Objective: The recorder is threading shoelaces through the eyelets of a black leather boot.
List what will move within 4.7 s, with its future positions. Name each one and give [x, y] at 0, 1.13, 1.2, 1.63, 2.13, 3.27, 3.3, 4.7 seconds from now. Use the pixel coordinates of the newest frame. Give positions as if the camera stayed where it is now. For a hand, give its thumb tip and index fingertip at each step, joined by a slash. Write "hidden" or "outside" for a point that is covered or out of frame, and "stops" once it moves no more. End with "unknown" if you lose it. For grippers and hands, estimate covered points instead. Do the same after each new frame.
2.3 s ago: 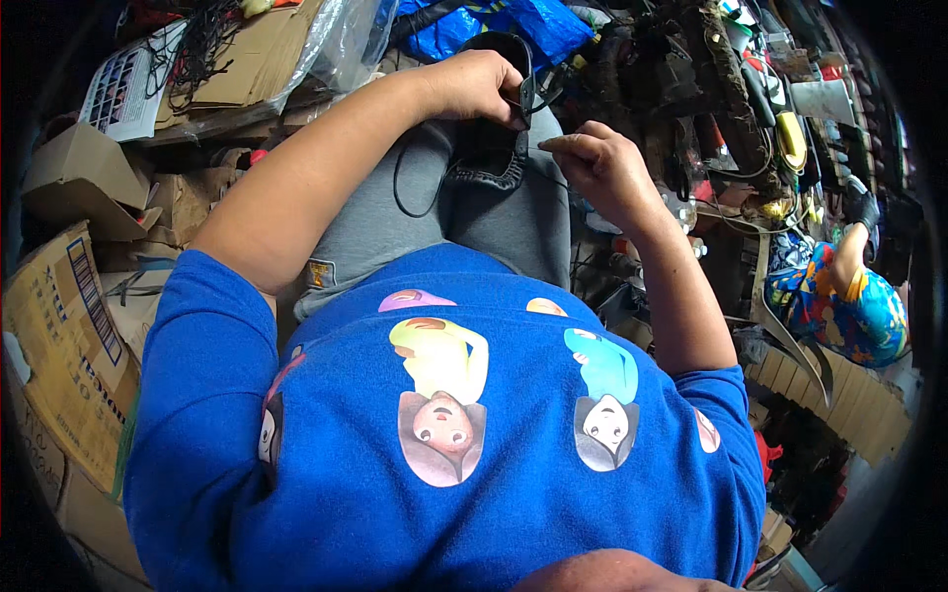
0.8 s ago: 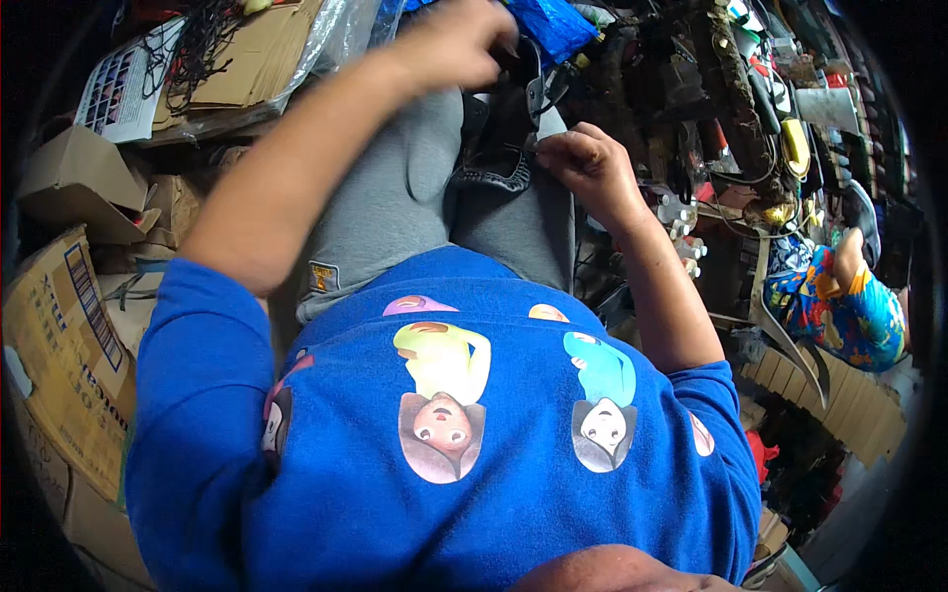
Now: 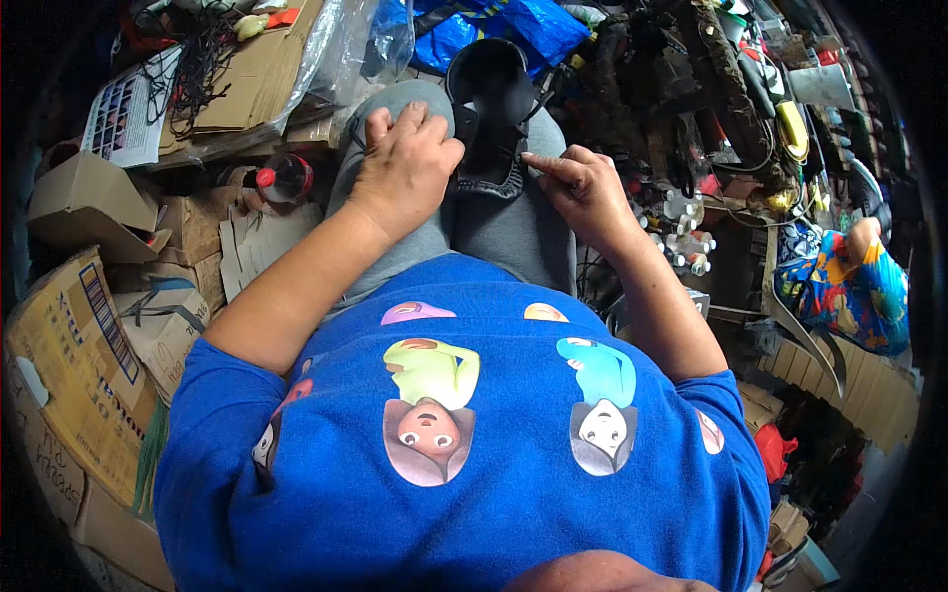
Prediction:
left hand: [441, 156]/[454, 149] [482, 163]/[487, 154] [480, 165]/[483, 155] [497, 157]/[486, 143] [480, 153]/[486, 141] [475, 145]/[471, 136] [478, 145]/[475, 138] [392, 126]/[393, 123]
right hand: [546, 183]/[528, 163] [543, 170]/[525, 154] [543, 172]/[526, 156] [526, 158]/[522, 148] [536, 166]/[526, 152] [543, 151]/[551, 152] [542, 156]/[549, 154] [650, 133]/[640, 135]

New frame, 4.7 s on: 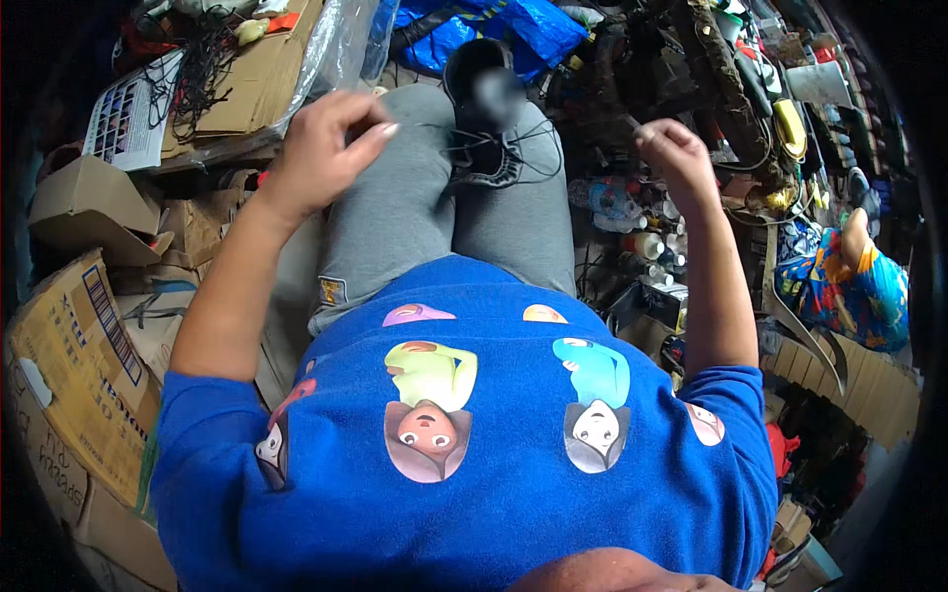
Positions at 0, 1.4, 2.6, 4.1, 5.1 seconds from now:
thin black shoelace: [511, 144] [523, 151] [518, 153] [535, 157] [526, 160]
left hand: [391, 132]/[393, 129] [506, 153]/[516, 142] [498, 150]/[514, 147] [435, 42]/[428, 92] [514, 151]/[523, 114]
right hand: [646, 134]/[637, 137] [535, 164]/[528, 153] [553, 170]/[527, 163] [558, 170]/[572, 183] [539, 159]/[547, 157]

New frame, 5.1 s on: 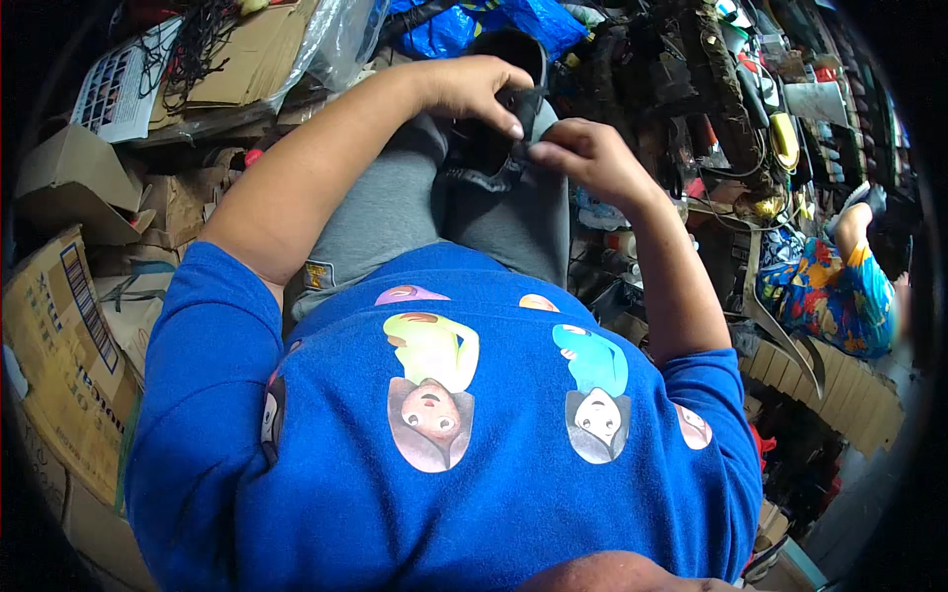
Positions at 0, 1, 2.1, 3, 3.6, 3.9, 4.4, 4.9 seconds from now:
left hand: [517, 140]/[527, 105] [502, 133]/[516, 125] [486, 105]/[509, 84] [460, 142]/[481, 135] [464, 144]/[478, 139] [474, 137]/[486, 132] [488, 152]/[481, 134] [482, 135]/[485, 128]
right hand: [542, 151]/[547, 149] [556, 174]/[542, 156] [529, 165]/[533, 153] [561, 173]/[529, 150] [546, 164]/[526, 148] [540, 165]/[524, 146] [527, 160]/[522, 143] [526, 153]/[533, 151]

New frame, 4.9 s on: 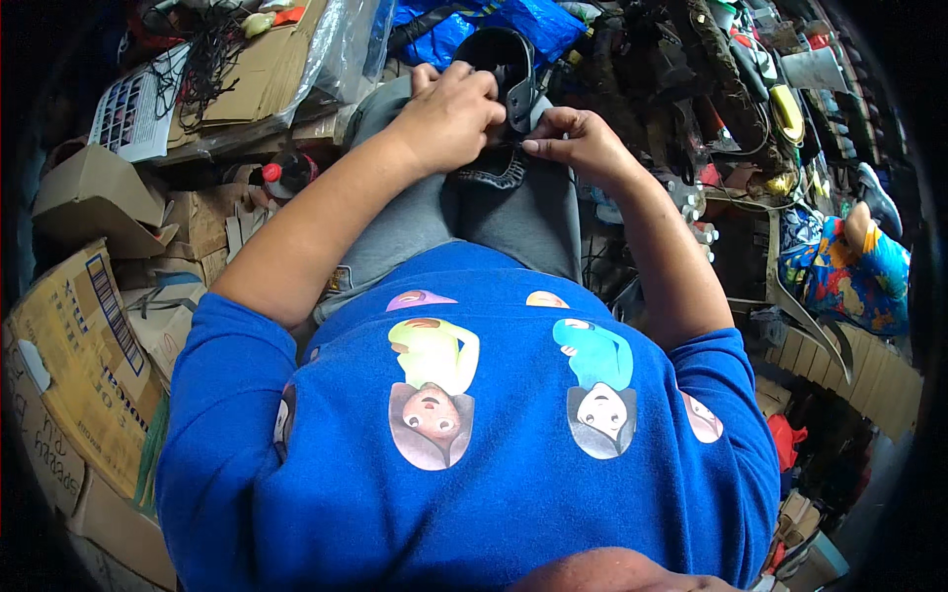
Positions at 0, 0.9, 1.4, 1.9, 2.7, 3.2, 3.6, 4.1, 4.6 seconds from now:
thin black shoelace: [517, 144] [525, 142] [537, 149] [537, 141] [541, 133] [548, 125] [534, 135] [532, 143] [529, 162]
left hand: [483, 133]/[486, 126] [485, 141]/[483, 130] [487, 141]/[485, 133] [489, 145]/[489, 140] [478, 101]/[485, 105] [461, 119]/[467, 78] [507, 133]/[514, 108] [497, 138]/[514, 136] [489, 136]/[504, 124]
right hand: [528, 147]/[536, 145] [542, 146]/[549, 147] [556, 168]/[559, 158] [560, 137]/[563, 127] [608, 67]/[587, 73] [584, 133]/[576, 117] [556, 140]/[545, 131] [550, 158]/[538, 142] [534, 143]/[530, 143]

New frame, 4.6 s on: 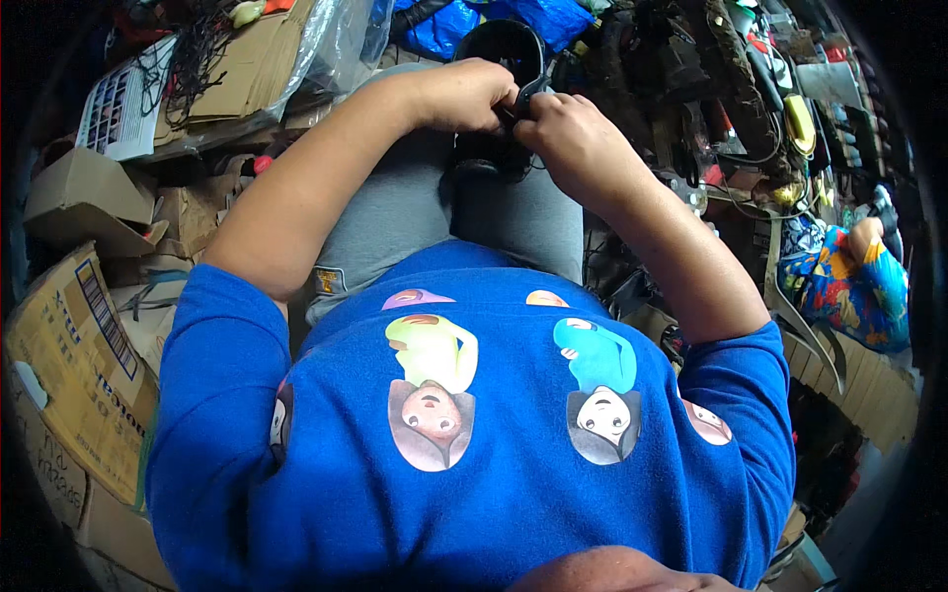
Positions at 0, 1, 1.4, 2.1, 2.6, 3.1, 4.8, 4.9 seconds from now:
thin black shoelace: [530, 161] [537, 134] [529, 138] [526, 129] [530, 141] [538, 131] [530, 132] [525, 131]
left hand: [488, 132]/[505, 119] [467, 138]/[464, 123] [376, 68]/[380, 66] [297, 83]/[314, 58] [530, 124]/[516, 72] [496, 123]/[520, 106] [435, 89]/[473, 74] [435, 127]/[466, 113]
right hand: [536, 142]/[532, 142] [564, 144]/[573, 143] [557, 146]/[576, 155] [644, 140]/[614, 139] [534, 149]/[538, 145] [568, 152]/[549, 131] [551, 152]/[537, 134] [552, 162]/[531, 139]

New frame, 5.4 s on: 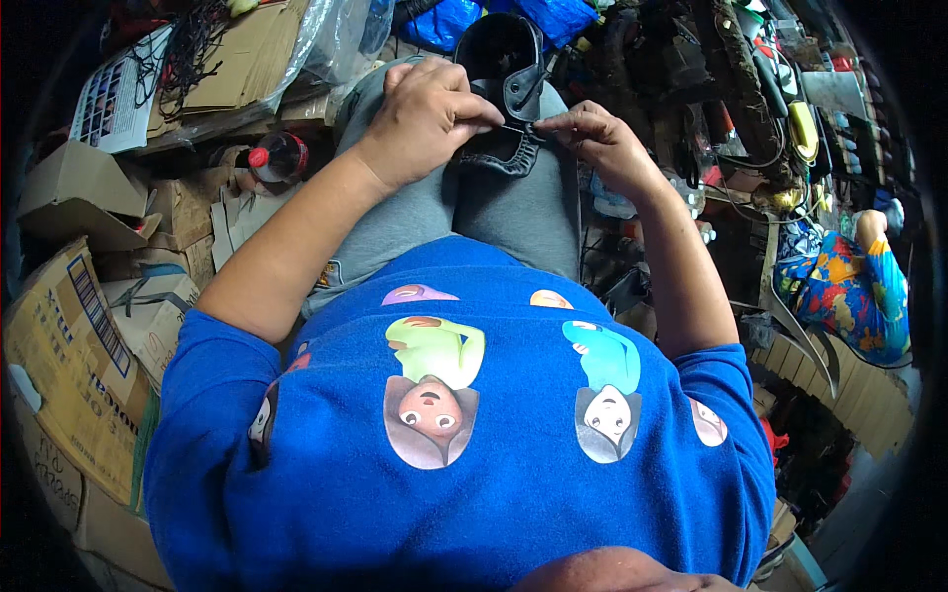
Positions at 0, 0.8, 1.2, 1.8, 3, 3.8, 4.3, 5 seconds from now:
thin black shoelace: [520, 130] [518, 124] [520, 123] [525, 126] [551, 137] [560, 124] [569, 120] [558, 128]
left hand: [480, 130]/[492, 120] [476, 122]/[487, 111] [476, 122]/[484, 110] [476, 131]/[478, 110] [495, 129]/[490, 123] [500, 129]/[488, 124] [490, 131]/[494, 128] [488, 128]/[491, 128]
right hand: [573, 148]/[539, 125] [567, 138]/[538, 123] [562, 136]/[535, 124] [546, 144]/[534, 119] [582, 153]/[583, 149] [577, 133]/[574, 116] [606, 114]/[603, 104] [610, 105]/[605, 76]

